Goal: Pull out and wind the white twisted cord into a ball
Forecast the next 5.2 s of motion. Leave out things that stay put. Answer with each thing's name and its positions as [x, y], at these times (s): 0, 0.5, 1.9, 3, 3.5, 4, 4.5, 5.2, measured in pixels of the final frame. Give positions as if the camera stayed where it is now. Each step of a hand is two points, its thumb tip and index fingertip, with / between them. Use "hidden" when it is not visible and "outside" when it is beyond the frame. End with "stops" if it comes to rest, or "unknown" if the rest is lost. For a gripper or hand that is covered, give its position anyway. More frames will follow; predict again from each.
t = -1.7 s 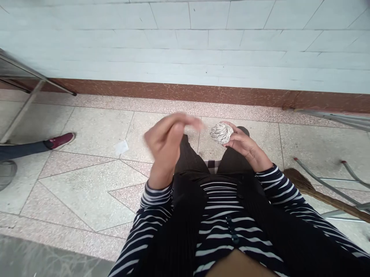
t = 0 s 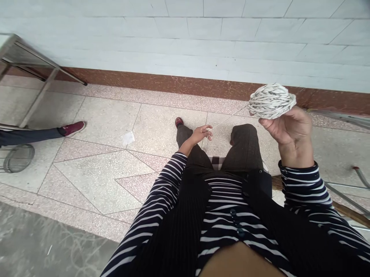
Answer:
ball of white twisted cord: [271, 102] [256, 104] [245, 110] [232, 125] [224, 127] [222, 141] [234, 132] [228, 138]
left hand: [210, 134]/[212, 130] [217, 130]/[219, 121] [225, 134]/[225, 137] [216, 128]/[215, 136] [206, 103]/[208, 112] [220, 100]/[218, 111] [218, 123]/[215, 131] [224, 126]/[221, 131]
right hand: [275, 113]/[284, 76] [259, 113]/[254, 86] [246, 116]/[248, 107] [234, 135]/[229, 118] [229, 133]/[224, 127] [221, 141]/[220, 137] [236, 140]/[234, 126] [234, 145]/[226, 133]

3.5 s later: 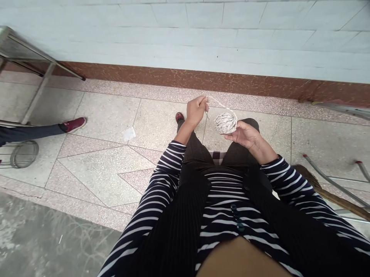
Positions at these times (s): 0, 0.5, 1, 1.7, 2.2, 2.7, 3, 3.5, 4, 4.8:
ball of white twisted cord: [225, 122] [223, 136] [235, 126] [230, 133] [243, 107] [238, 138] [240, 136] [235, 141] [236, 147] [228, 123]
left hand: [207, 97]/[208, 106] [222, 92]/[219, 105] [219, 117]/[216, 126] [225, 120]/[223, 126] [225, 132]/[226, 137] [211, 128]/[216, 131] [227, 134]/[231, 126] [203, 117]/[202, 124] [189, 99]/[193, 104] [219, 138]/[216, 144]
right hand: [230, 128]/[225, 121] [222, 136]/[221, 132] [237, 135]/[236, 121] [235, 140]/[228, 128] [237, 118]/[243, 101] [246, 143]/[232, 130] [247, 142]/[232, 127] [244, 148]/[232, 132] [241, 151]/[229, 136] [229, 129]/[229, 117]

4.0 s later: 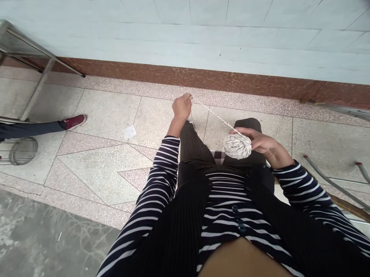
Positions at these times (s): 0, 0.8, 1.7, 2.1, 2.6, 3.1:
ball of white twisted cord: [237, 146] [228, 123] [235, 120] [235, 121] [228, 128] [240, 121]
left hand: [189, 98]/[193, 103] [220, 137]/[217, 144] [218, 147]/[219, 150] [221, 140]/[220, 144] [223, 120]/[223, 125] [224, 138]/[220, 144]
right hand: [242, 150]/[230, 136] [229, 129]/[229, 116] [232, 129]/[237, 111] [232, 128]/[236, 114] [230, 138]/[232, 122] [236, 126]/[243, 116]

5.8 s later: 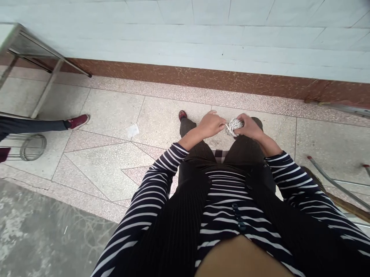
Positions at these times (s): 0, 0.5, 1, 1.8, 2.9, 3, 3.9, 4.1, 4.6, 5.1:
ball of white twisted cord: [234, 126] [257, 104] [232, 136] [230, 129] [238, 121] [228, 131] [247, 108] [228, 132] [250, 110] [240, 114]
left hand: [225, 126]/[221, 131] [224, 127]/[223, 132] [224, 121]/[223, 126] [226, 122]/[220, 128] [227, 131]/[221, 136] [227, 124]/[221, 130] [227, 137]/[222, 143] [226, 125]/[221, 131] [224, 126]/[221, 134] [228, 136]/[224, 143]

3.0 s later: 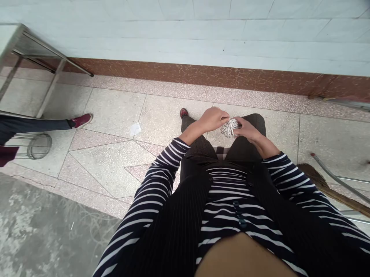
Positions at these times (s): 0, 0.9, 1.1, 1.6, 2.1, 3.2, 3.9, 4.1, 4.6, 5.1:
ball of white twisted cord: [230, 127] [249, 104] [229, 128] [251, 105] [241, 110] [239, 137] [251, 86] [231, 124] [256, 84] [236, 124]
left hand: [228, 121]/[222, 126] [228, 133]/[223, 140] [227, 121]/[222, 127] [225, 123]/[223, 130] [230, 132]/[225, 140] [218, 126]/[218, 129] [228, 118]/[223, 127] [226, 115]/[221, 121] [227, 124]/[223, 131] [226, 113]/[222, 120]
right hand: [229, 133]/[229, 122] [240, 111]/[251, 98] [231, 133]/[232, 123] [250, 111]/[246, 95] [233, 115]/[243, 105] [245, 143]/[232, 130] [240, 99]/[256, 82] unknown

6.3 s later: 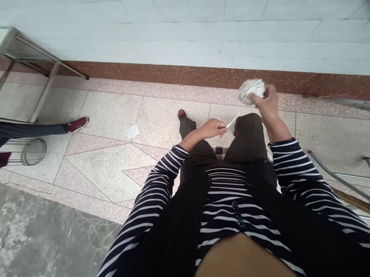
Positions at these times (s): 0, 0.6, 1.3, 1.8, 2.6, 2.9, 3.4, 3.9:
ball of white twisted cord: [251, 92] [251, 107] [240, 122] [229, 127] [234, 120] [245, 105] [236, 124] [240, 115]
left hand: [226, 130]/[221, 136] [223, 117]/[220, 124] [224, 117]/[221, 124] [224, 120]/[220, 126] [223, 121]/[222, 126] [226, 134]/[220, 141] [223, 115]/[221, 121] [227, 127]/[221, 134]
right hand: [247, 95]/[256, 91] [255, 109]/[244, 99] [244, 124]/[234, 112] [231, 129]/[233, 124] [238, 130]/[233, 108] [239, 113]/[245, 97] [240, 129]/[232, 114] unknown

